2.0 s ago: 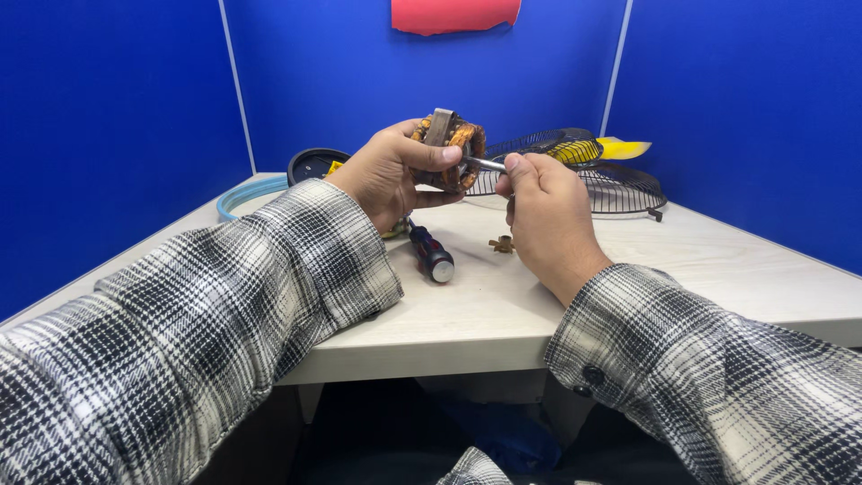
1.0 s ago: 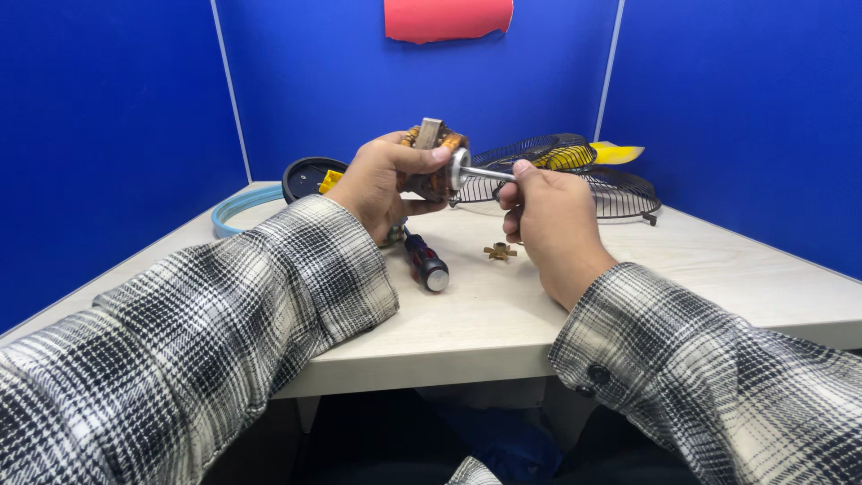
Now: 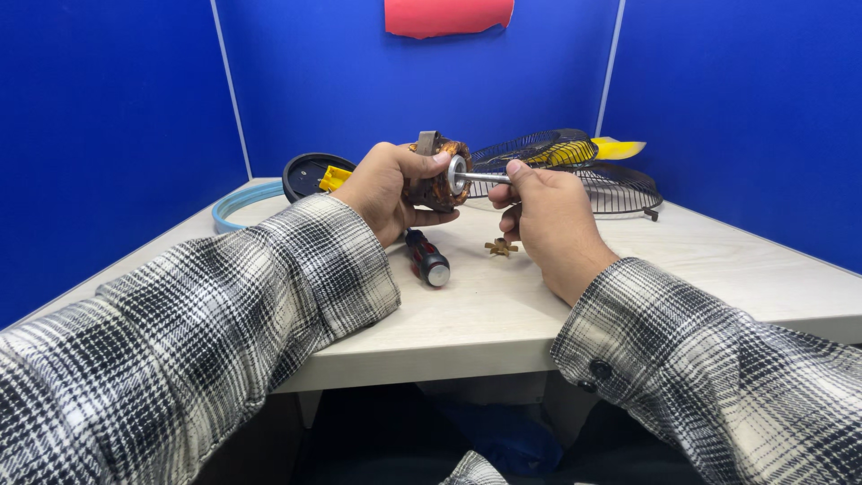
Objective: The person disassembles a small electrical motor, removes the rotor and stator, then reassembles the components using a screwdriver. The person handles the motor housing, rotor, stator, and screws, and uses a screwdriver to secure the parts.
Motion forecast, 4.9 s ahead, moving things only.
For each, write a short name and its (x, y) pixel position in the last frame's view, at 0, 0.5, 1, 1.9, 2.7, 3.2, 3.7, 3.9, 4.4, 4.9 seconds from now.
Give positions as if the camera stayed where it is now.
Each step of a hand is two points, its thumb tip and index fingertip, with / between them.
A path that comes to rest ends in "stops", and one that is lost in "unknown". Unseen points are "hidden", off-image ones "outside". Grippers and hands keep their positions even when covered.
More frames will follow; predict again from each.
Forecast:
copper-wound motor stator: (435, 172) (429, 164) (445, 172) (404, 161) (430, 169) (455, 173) (450, 174) (448, 168) stops
rotor with steel shaft: (475, 176) (474, 168) (477, 175) (438, 151) (464, 185) (496, 183) (485, 173) (482, 159) stops
small brown star-shaped washer: (501, 248) (501, 248) (501, 248) hidden (476, 186) (479, 180) (462, 178) (456, 167) stops
left hand: (445, 153)/(453, 158) (440, 138)/(450, 146) (447, 145)/(465, 158) (419, 151)/(410, 152) (453, 176)/(442, 159) (477, 143)/(476, 166) (462, 134)/(473, 163) (450, 121)/(473, 154) (446, 121)/(470, 154) (443, 122)/(466, 148)
right hand: (514, 165)/(495, 197) (516, 156)/(497, 193) (506, 160)/(490, 197) (493, 250)/(499, 246) (480, 198)/(479, 161) (470, 187)/(476, 185) (477, 198)/(468, 170) (472, 205)/(473, 173) (467, 204)/(475, 180) (448, 221)/(466, 186)

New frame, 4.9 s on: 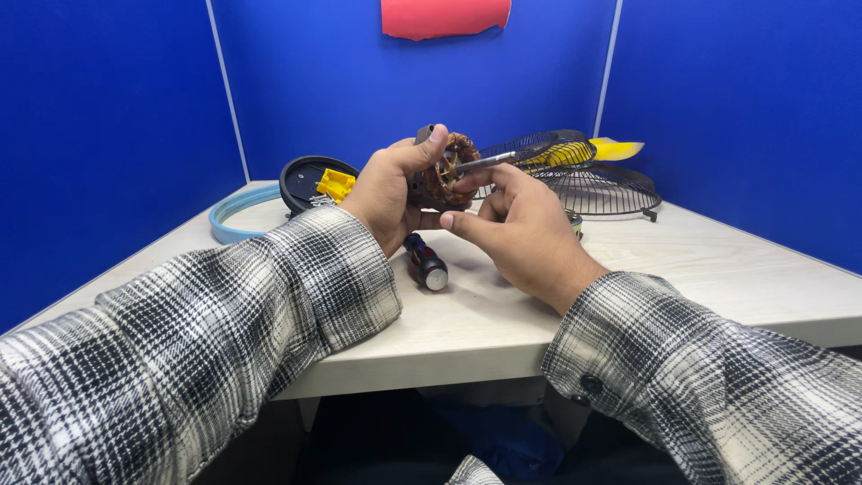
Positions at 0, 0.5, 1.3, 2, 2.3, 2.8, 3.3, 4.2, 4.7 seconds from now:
copper-wound motor stator: (443, 170) (443, 170) (436, 166) (450, 166) (446, 158) (446, 156) (457, 157) (476, 188) (482, 186)
rotor with steel shaft: (475, 164) (475, 165) (475, 172) (492, 190) (496, 181) (491, 168) (498, 164) (518, 190) (523, 189)
left hand: (440, 123)/(463, 149) (442, 126)/(463, 149) (464, 146)/(445, 141) (485, 181)/(437, 122) (485, 172)/(428, 118) (481, 155)/(435, 133) (472, 131)/(453, 145) (395, 222)/(379, 184) (396, 247)/(368, 163)
right hand: (446, 222)/(464, 188) (443, 220)/(472, 177) (496, 168)/(498, 184) (491, 163)/(494, 200) (493, 183)/(495, 186) (503, 164)/(500, 179) (459, 197)/(481, 185) (469, 213)/(492, 172) (476, 209)/(497, 169)

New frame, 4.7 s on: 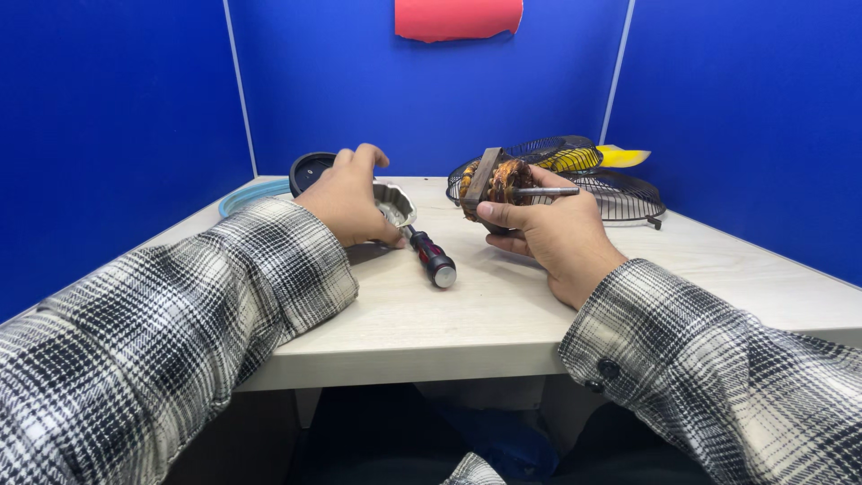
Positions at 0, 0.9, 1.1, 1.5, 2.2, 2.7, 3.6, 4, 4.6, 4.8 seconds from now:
copper-wound motor stator: (493, 187) (489, 176) (488, 174) (480, 168) (461, 181) (466, 179) (463, 182) (436, 178) (437, 163) (443, 169)
rotor with steel shaft: (535, 191) (536, 184) (534, 183) (531, 179) (511, 186) (516, 185) (507, 201) (472, 190) (465, 197) (468, 201)
small brown star-shaped washer: hidden hidden hidden hidden hidden hidden (479, 189) (456, 184) hidden hidden
rear metal motor end cap: (392, 210) (438, 183) (436, 181) (429, 191) (422, 182) (428, 186) (433, 175) (408, 166) (412, 144) (418, 151)
left hand: (405, 247)/(380, 163) (463, 232)/(434, 117) (466, 224)/(438, 149) (415, 135)/(434, 171) (418, 129)/(448, 158) (433, 145)/(457, 152) (480, 207)/(462, 166) (452, 193)/(430, 156) (450, 195)/(418, 123) (457, 203)/(424, 128)
right hand: (487, 210)/(508, 171) (487, 198)/(505, 156) (486, 198)/(499, 156) (478, 200)/(494, 141) (458, 223)/(478, 141) (461, 221)/(482, 147) (462, 235)/(481, 145) (496, 191)/(478, 208) (486, 208)/(473, 232) (485, 215)/(480, 227)

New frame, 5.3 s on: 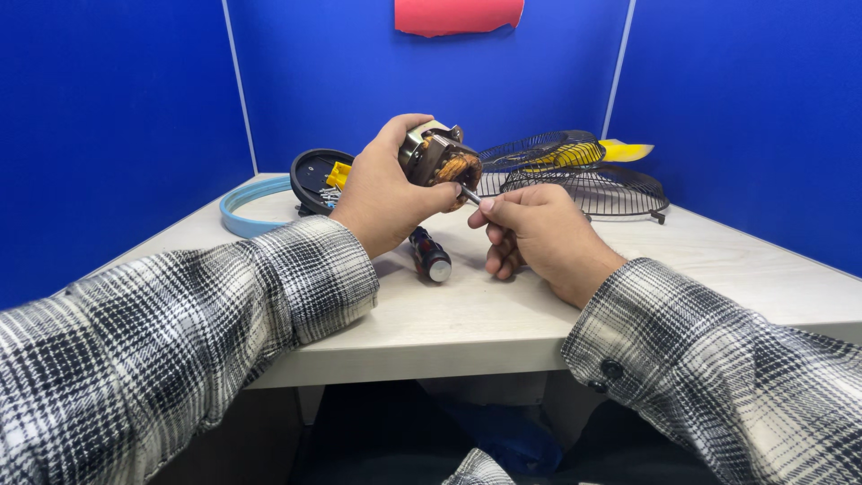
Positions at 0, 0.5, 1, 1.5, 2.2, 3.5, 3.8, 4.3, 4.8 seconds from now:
copper-wound motor stator: (446, 164) (448, 176) (458, 177) (483, 182) (484, 189) (470, 195) (473, 192) (477, 194) (490, 188)
rotor with steel shaft: (470, 195) (473, 197) (482, 207) (511, 210) (505, 209) (496, 212) (495, 208) (497, 213) (506, 211)
rear metal motor end cap: (420, 144) (417, 163) (434, 161) (451, 166) (454, 165) (436, 188) (438, 181) (444, 180) (453, 175)
left hand: (458, 193)/(431, 125) (469, 212)/(434, 148) (472, 206)/(442, 144) (499, 209)/(457, 142) (487, 162)/(483, 147) (444, 162)/(468, 162) (443, 169)/(466, 150) (446, 171)/(473, 157) (479, 200)/(477, 186)
right hand: (486, 208)/(474, 228) (488, 205)/(481, 212) (490, 215)/(481, 201) (464, 227)/(484, 219) (460, 230)/(482, 218) (460, 235)/(472, 214) (462, 224)/(473, 214) (461, 231)/(480, 221) (462, 225)/(486, 219)

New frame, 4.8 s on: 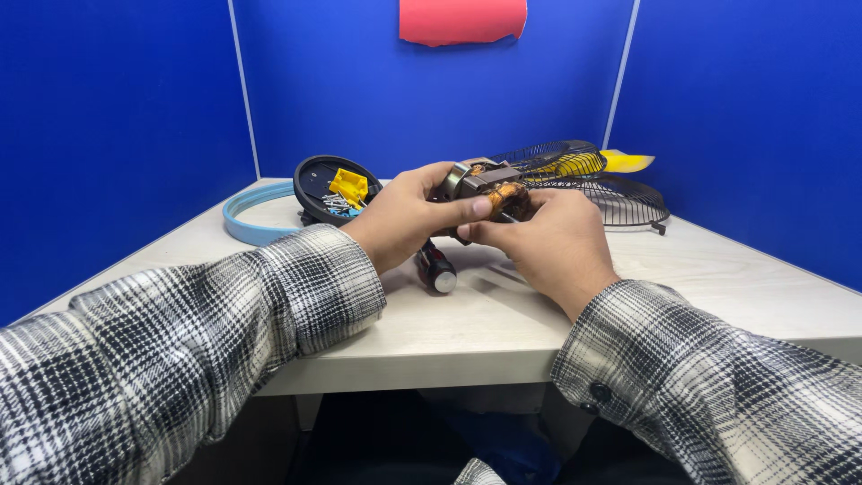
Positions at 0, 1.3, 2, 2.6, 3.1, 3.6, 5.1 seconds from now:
copper-wound motor stator: (493, 195) (445, 177) (457, 180) (416, 177) (404, 167) (406, 167) (426, 174)
rotor with steel shaft: (509, 218) (478, 202) (472, 208) (450, 175) (436, 168) (437, 165) (455, 187)
rear metal motor end cap: (457, 182) (416, 161) (428, 162) (383, 164) (370, 156) (370, 157) (393, 163)
front brass-coloured motor end cap: hidden hidden hidden (524, 235) (507, 186) (511, 184) (486, 197)
left hand: (482, 207)/(481, 192) (454, 194)/(433, 177) (463, 208)/(437, 175) (428, 169)/(404, 180) (411, 162)/(388, 172) (413, 158)/(395, 172) (439, 180)/(418, 174)
right hand: (465, 232)/(489, 225) (479, 211)/(482, 242) (480, 200)/(490, 213) (506, 251)/(539, 239) (473, 203)/(552, 129) (493, 202)/(535, 148) (474, 207)/(496, 171)

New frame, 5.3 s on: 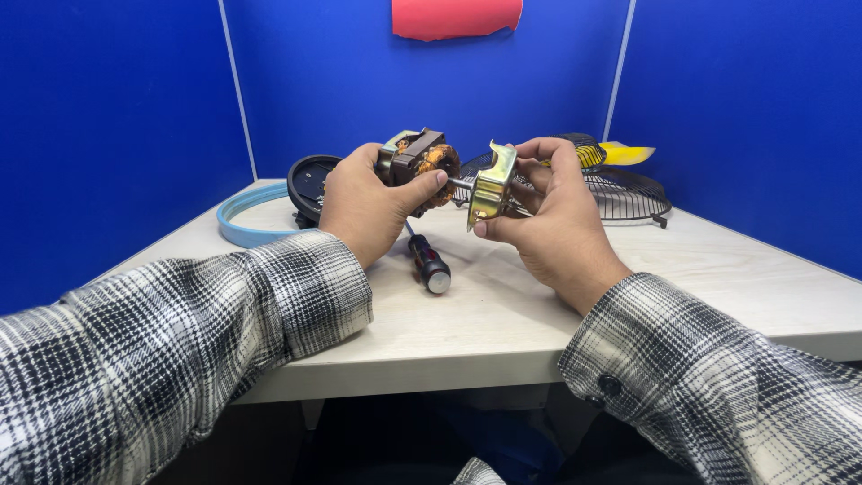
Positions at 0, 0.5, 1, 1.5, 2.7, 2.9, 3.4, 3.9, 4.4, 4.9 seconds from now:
copper-wound motor stator: (427, 166) (436, 142) (450, 151) (446, 165) (466, 177) (460, 175) (447, 201) (490, 177) (482, 182) (497, 164)
rotor with steel shaft: (459, 183) (471, 174) (475, 179) (513, 207) (505, 220) (501, 211) (453, 145) (450, 190) (469, 212) (455, 234)
rear metal motor end cap: (395, 154) (406, 128) (424, 139) (419, 157) (446, 168) (437, 167) (437, 214) (510, 165) (477, 148) (506, 144)
front brass-coloured motor end cap: (493, 186) (507, 182) (495, 187) (486, 194) (488, 195) (481, 187) (452, 162) (470, 183) (473, 200) (483, 187)
left hand: (441, 180)/(411, 172) (456, 170)/(419, 139) (472, 185)/(433, 144) (455, 188)/(432, 170) (501, 234)/(455, 169) (492, 204)/(451, 170) (417, 138)/(455, 159) (450, 161)/(469, 181) (464, 184)/(457, 185) (470, 203)/(469, 136)
right hand: (477, 226)/(511, 159) (489, 226)/(520, 150) (471, 234)/(506, 157) (469, 220)/(499, 172) (468, 234)/(509, 186) (470, 225)/(493, 166) (504, 162)/(461, 203) (482, 187)/(493, 182) (490, 201)/(479, 185) (469, 216)/(519, 143)

